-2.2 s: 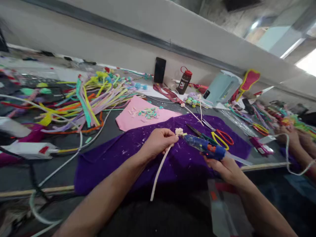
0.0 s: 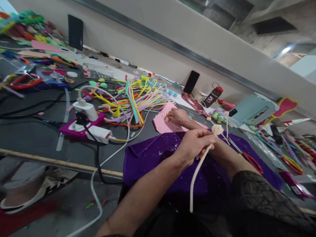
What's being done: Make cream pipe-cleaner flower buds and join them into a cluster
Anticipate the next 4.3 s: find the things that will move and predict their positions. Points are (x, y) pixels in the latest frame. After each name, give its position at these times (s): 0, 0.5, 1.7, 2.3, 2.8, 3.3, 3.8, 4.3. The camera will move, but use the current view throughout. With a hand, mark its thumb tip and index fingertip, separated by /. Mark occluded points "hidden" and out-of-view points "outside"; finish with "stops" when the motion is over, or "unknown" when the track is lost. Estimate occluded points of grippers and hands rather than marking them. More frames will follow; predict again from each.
cream pipe-cleaner flower bud with stem: (206, 152) (206, 151) (209, 153) (209, 156) (208, 159) (209, 162) (209, 164) (208, 165)
short cream pipe-cleaner piece: hidden hidden (215, 143) (220, 149) (220, 150) (229, 155) (225, 157) (224, 158)
left hand: (219, 138)/(215, 142) (218, 136)/(213, 142) (218, 143)/(212, 148) (221, 149)/(214, 154) (220, 151)/(214, 155) (220, 159)/(216, 162) (220, 162)/(219, 166) (220, 162)/(219, 166)
right hand: (170, 117)/(168, 117) (173, 113)/(171, 114) (218, 143)/(215, 144) (223, 150)/(220, 152) (223, 156)/(221, 154) (237, 156)/(233, 156) (232, 157)/(228, 158) (231, 158)/(225, 158)

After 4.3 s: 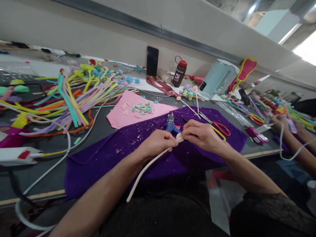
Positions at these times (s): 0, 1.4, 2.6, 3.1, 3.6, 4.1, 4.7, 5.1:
cream pipe-cleaner flower bud with stem: (165, 151) (167, 146) (167, 146) (172, 143) (174, 147) (173, 147) (172, 148) (169, 151)
left hand: (177, 144)/(177, 148) (179, 137)/(180, 142) (179, 134)/(181, 137) (177, 130)/(179, 134) (179, 134)/(176, 138) (178, 132)/(174, 138) (180, 140)/(177, 143) (180, 142)/(176, 145)
right hand: (186, 137)/(182, 139) (184, 142)/(178, 125) (194, 126)/(191, 128) (177, 133)/(176, 139) (177, 139)/(176, 144) (176, 138)/(177, 145) (187, 133)/(182, 133) (183, 136)/(180, 138)

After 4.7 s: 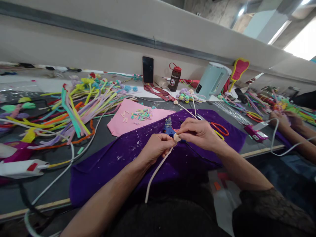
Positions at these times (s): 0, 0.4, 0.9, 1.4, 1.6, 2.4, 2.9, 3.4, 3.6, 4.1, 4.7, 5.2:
cream pipe-cleaner flower bud with stem: (169, 152) (167, 155) (166, 157) (164, 157) (164, 157) (168, 147) (165, 144) (172, 145) (175, 144) (172, 144) (160, 144) (159, 141)
blue hot glue gun: (169, 128) (169, 128) (169, 128) (169, 128) (169, 128) (169, 128) (169, 128) (169, 128) (169, 128) (169, 128) (168, 131) (179, 121)
left hand: (177, 143)/(175, 146) (177, 145)/(174, 148) (177, 148)/(173, 151) (178, 147)/(170, 150) (177, 147)/(169, 149) (173, 134)/(172, 138) (171, 133)/(170, 137) (173, 136)/(173, 134) (172, 135)/(173, 134) (173, 133)/(173, 136) (165, 128)/(166, 130) (164, 129)/(166, 129)
right hand: (182, 136)/(178, 137) (180, 139)/(177, 142) (179, 141)/(181, 142) (179, 143)/(180, 146) (179, 143)/(180, 146) (172, 139)/(172, 144) (169, 138)/(169, 139) (173, 136)/(172, 139) (176, 137)/(176, 139) (175, 136)/(176, 140) (175, 138)/(174, 130) (184, 126)/(182, 123)

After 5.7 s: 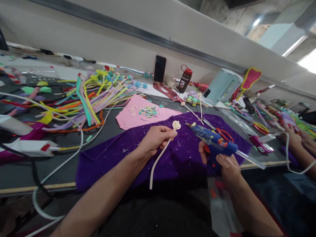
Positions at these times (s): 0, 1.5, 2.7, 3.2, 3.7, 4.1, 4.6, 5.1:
cream pipe-cleaner flower bud with stem: (166, 145) (168, 147) (168, 147) (168, 147) (166, 144) (167, 144) (171, 154) (171, 154)
blue hot glue gun: (212, 140) (203, 146) (200, 148) (200, 149) (207, 144) (180, 129) (171, 122) (171, 125)
left hand: (177, 133)/(173, 136) (180, 137)/(175, 138) (179, 137)/(175, 139) (179, 137)/(175, 139) (177, 133)/(172, 136) (178, 132)/(173, 137) (184, 143)/(180, 146) (185, 144)/(181, 146)
right hand: (213, 156)/(200, 154) (204, 160)/(202, 170) (201, 163)/(199, 165) (201, 163)/(201, 167) (205, 158)/(204, 152) (181, 136)/(182, 128) (173, 130)/(173, 124) (176, 133)/(174, 126)

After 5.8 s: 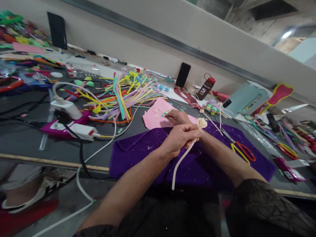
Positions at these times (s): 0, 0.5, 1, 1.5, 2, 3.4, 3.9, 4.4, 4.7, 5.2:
cream pipe-cleaner flower bud with stem: (191, 145) (189, 144) (190, 146) (193, 148) (194, 150) (197, 154) (193, 158) (191, 159) stops
short cream pipe-cleaner piece: hidden hidden hidden (204, 137) (203, 139) (206, 145) (217, 151) (208, 152) (208, 152) hidden
left hand: (205, 132)/(198, 136) (202, 130)/(196, 135) (203, 132)/(198, 136) (205, 137)/(198, 141) (207, 141)/(201, 145) (210, 147)/(201, 151) (208, 154)/(203, 157) (206, 157)/(202, 160) stops
right hand: (169, 118)/(165, 117) (154, 116)/(155, 116) (200, 122)/(200, 120) (207, 137)/(205, 138) (206, 142)/(204, 145) (210, 151)/(207, 148) (221, 152)/(220, 154) (213, 152)/(211, 154) (213, 153)/(210, 154) (212, 153)/(209, 155)

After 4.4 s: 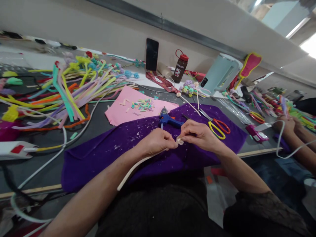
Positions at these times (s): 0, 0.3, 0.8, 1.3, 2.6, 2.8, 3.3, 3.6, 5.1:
cream pipe-cleaner flower bud with stem: (162, 151) (162, 152) (162, 152) (162, 152) (169, 141) (172, 142) (170, 145) (170, 145) (171, 140)
left hand: (177, 146)/(174, 149) (177, 146)/(174, 150) (177, 146)/(173, 150) (176, 146)/(173, 150) (177, 128)/(177, 131) (176, 127)/(175, 135) (177, 129)/(176, 133) (176, 127)/(173, 134) (175, 126)/(172, 128)
right hand: (183, 139)/(182, 141) (184, 139)/(181, 141) (183, 139)/(180, 142) (182, 139)/(180, 141) (173, 135)/(173, 140) (174, 138)/(174, 143) (172, 138)/(172, 143) (171, 139)/(171, 143) (173, 133)/(174, 139)

